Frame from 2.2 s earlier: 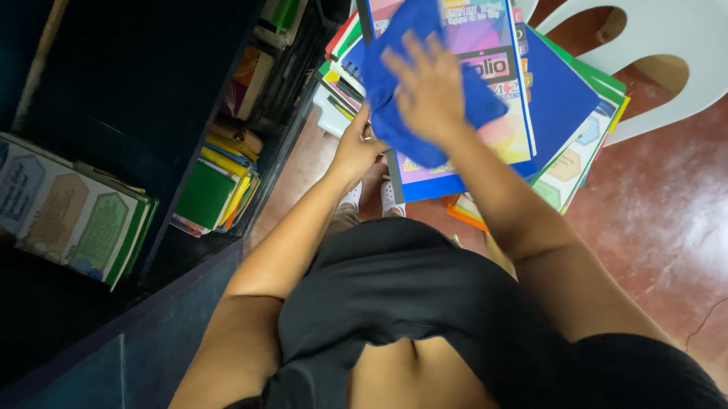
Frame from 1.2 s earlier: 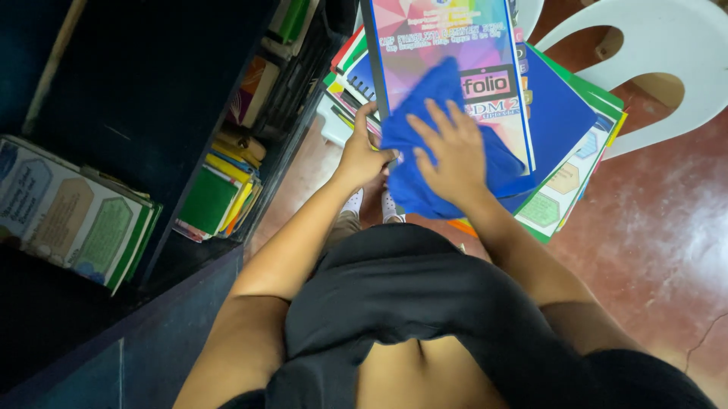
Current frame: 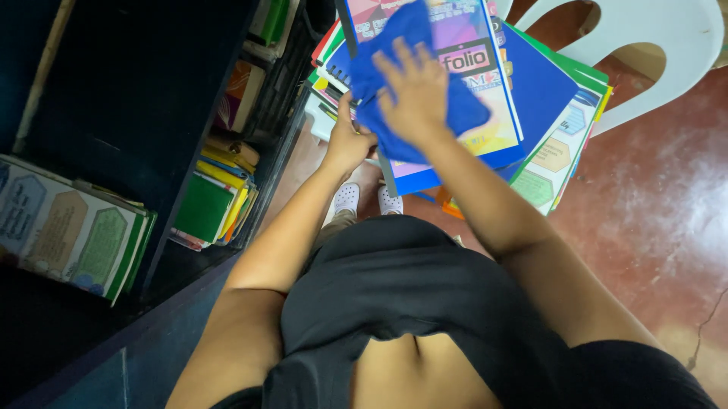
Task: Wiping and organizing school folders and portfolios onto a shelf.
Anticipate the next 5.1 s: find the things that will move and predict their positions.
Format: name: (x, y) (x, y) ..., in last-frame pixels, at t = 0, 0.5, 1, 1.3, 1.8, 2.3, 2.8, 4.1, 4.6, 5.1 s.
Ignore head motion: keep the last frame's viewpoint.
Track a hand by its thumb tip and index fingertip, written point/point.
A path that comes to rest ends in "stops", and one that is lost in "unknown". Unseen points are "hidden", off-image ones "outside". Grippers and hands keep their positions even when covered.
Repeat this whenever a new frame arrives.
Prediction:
blue cleaning cloth: (409, 85) (432, 64) (448, 93) (457, 103) (470, 97) (460, 111) (464, 117) (471, 115) (427, 130) (534, 105)
blue portfolio folder with colorful cover: (430, 74) (429, 69) (431, 72) (426, 71) (411, 53) (394, 61) (390, 66) (379, 64) (387, 66) (381, 67)
left hand: (373, 139)/(357, 90) (384, 138)/(360, 97) (361, 110)/(390, 60) (363, 117)/(381, 62) (403, 125)/(378, 86) (412, 123)/(401, 105) (386, 136)/(387, 118) (378, 121)/(375, 119) (372, 128)/(374, 118) (375, 125)/(374, 110)
right hand: (382, 91)/(379, 54) (415, 46)/(422, 9) (423, 85)/(422, 45) (435, 102)/(427, 67) (456, 90)/(442, 59) (441, 102)/(434, 69) (465, 90)/(471, 61) (454, 114)/(455, 95) (397, 128)/(401, 106) (547, 98)/(550, 75)

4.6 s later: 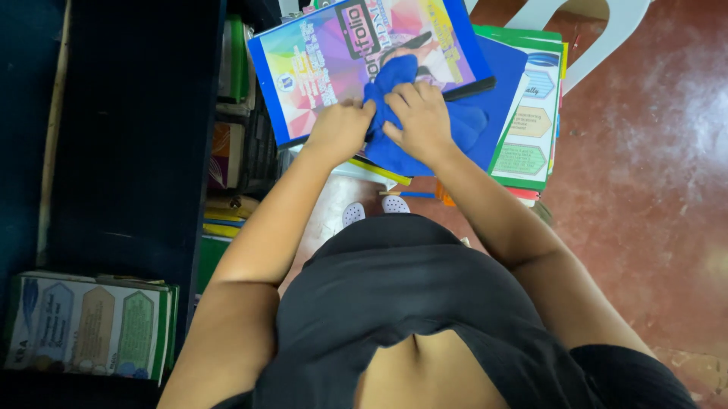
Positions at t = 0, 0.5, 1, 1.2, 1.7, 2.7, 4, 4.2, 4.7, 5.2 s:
blue cleaning cloth: (415, 119) (522, 84) (467, 83) (467, 84) (389, 109) (483, 65) (458, 84) (457, 86) (477, 108) (508, 39)
blue portfolio folder with colorful cover: (370, 59) (363, 60) (375, 44) (381, 44) (385, 34) (383, 46) (364, 43) (361, 45) (379, 43) (369, 44)
left hand: (360, 123)/(361, 113) (363, 119)/(361, 105) (359, 138)/(367, 109) (329, 152)/(336, 115) (329, 144)/(329, 129) (337, 131)/(352, 114) (420, 163)/(408, 96) (394, 165)/(402, 101) (363, 157)/(381, 113) (353, 137)/(345, 127)
right hand: (385, 120)/(386, 97) (535, 76)/(535, 52) (448, 96)/(439, 73) (442, 96)/(434, 73) (359, 136)/(358, 110) (502, 38)/(520, 5) (463, 49)/(478, 23) (460, 54)/(480, 32) (486, 84)/(498, 56) (545, 20)/(539, 5)

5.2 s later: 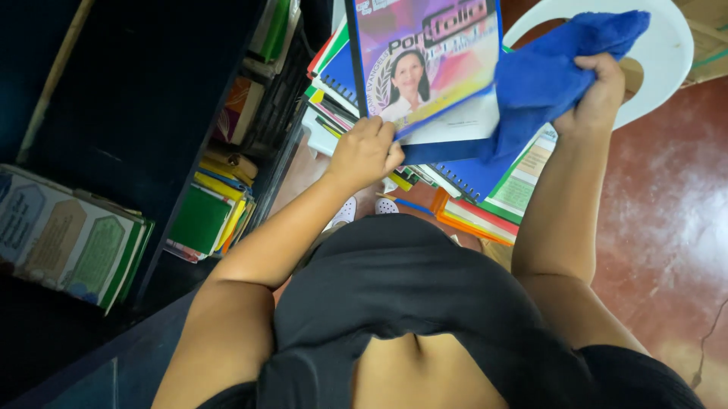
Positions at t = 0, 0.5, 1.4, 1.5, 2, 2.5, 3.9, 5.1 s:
blue cleaning cloth: (552, 74) (361, 132) (394, 128) (426, 102) (411, 72) (388, 40) (381, 5) (392, 7)
blue portfolio folder with colorful cover: (423, 59) (338, 66) (349, 76) (349, 76) (345, 76) (334, 66) (343, 62) (358, 81)
left hand: (395, 141)/(389, 131) (325, 147)/(332, 161) (321, 149)/(342, 180) (326, 161)/(348, 207) (362, 133)/(367, 116) (362, 138)/(359, 108) (340, 116)/(343, 118) (365, 149)/(366, 114)
right hand: (590, 61)/(584, 47) (361, 108)/(343, 74) (414, 110)/(408, 70) (445, 70)/(458, 33) (380, 99)/(371, 68) (362, 60)/(352, 29) (356, 10)/outside (368, 9)/(354, 6)

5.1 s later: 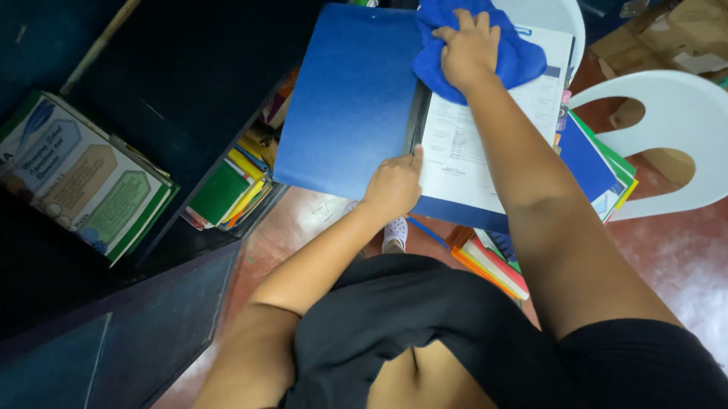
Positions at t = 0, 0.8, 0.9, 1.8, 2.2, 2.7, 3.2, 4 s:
blue cleaning cloth: (472, 51) (408, 71) (395, 50) outside (416, 15) outside outside (402, 30)
blue portfolio folder with colorful cover: (421, 111) (410, 70) (408, 68) (429, 107) (427, 106) (429, 108) (444, 115) (445, 110)
left hand: (409, 179)/(419, 145) (319, 90)/(282, 64) (314, 83)/(272, 63) (307, 72)/(293, 51) (304, 2)/outside outside outside outside
right hand: (448, 46)/(435, 40) (425, 74)/(388, 74) (396, 68)/(366, 61) outside (406, 12)/outside outside outside (391, 39)/(366, 15)

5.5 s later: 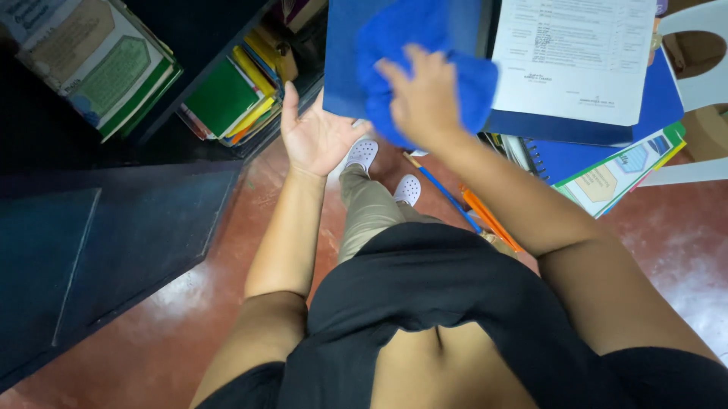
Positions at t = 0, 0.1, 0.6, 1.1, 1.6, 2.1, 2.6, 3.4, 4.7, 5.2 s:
blue cleaning cloth: (421, 68) (383, 82) (391, 109) (570, 125) (598, 138) (595, 137) (634, 129) (542, 106) (592, 81) (590, 32)
blue portfolio folder with colorful cover: (489, 40) (482, 42) (457, 58) (472, 76) (486, 66) (482, 65) (467, 65) (466, 55) (481, 25) (484, 28)
left hand: (288, 84)/(345, 69) (287, 88)/(341, 71) (321, 101)/(317, 85) (411, 105)/(423, 70) (475, 148)/(507, 82) (467, 126)/(509, 81) (507, 70)/(500, 61) (457, 32)/(454, 33) stops
right hand: (399, 96)/(382, 60) (366, 113)/(342, 79) (393, 121)/(380, 85) (574, 128)/(590, 90) (587, 140)/(642, 111) (583, 142)/(633, 111) (652, 133)/(719, 112) (528, 127)/(531, 95) (575, 79)/(605, 51) outside

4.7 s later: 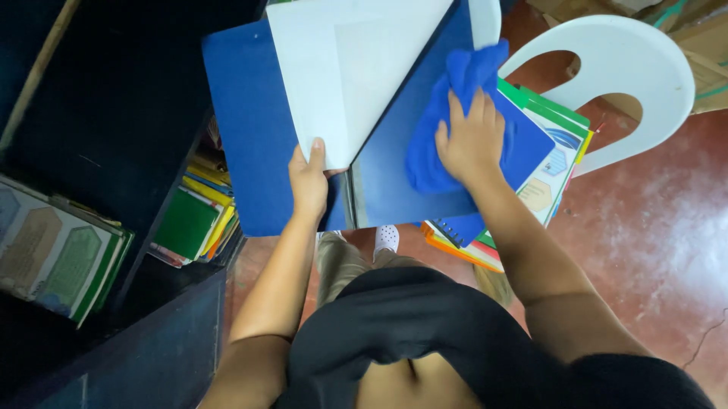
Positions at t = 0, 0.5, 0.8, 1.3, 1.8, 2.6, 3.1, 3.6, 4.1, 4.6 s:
blue cleaning cloth: (457, 119) (441, 63) (427, 101) (467, 144) (527, 198) (425, 132) (415, 132) (406, 142) (453, 195) (519, 116)
blue portfolio folder with colorful cover: (339, 119) (342, 121) (336, 120) (345, 123) (364, 143) (355, 119) (349, 121) (343, 125) (406, 116) (410, 126)
left hand: (316, 142)/(322, 138) (317, 142)/(323, 137) (312, 140)/(316, 136) (339, 152)/(336, 145) (396, 201)/(400, 186) (363, 216)/(352, 220) (348, 195)/(339, 177) (347, 187)/(340, 173) (358, 207)/(361, 167) (365, 179)/(347, 158)
right hand: (443, 124)/(454, 91) (447, 29)/(452, 10) (410, 107)/(412, 71) (458, 147)/(455, 122) (537, 206)/(526, 188) (403, 152)/(404, 117) (402, 146)/(398, 123) (403, 157)/(393, 137) (444, 130)/(461, 111) (544, 115)/(546, 82)

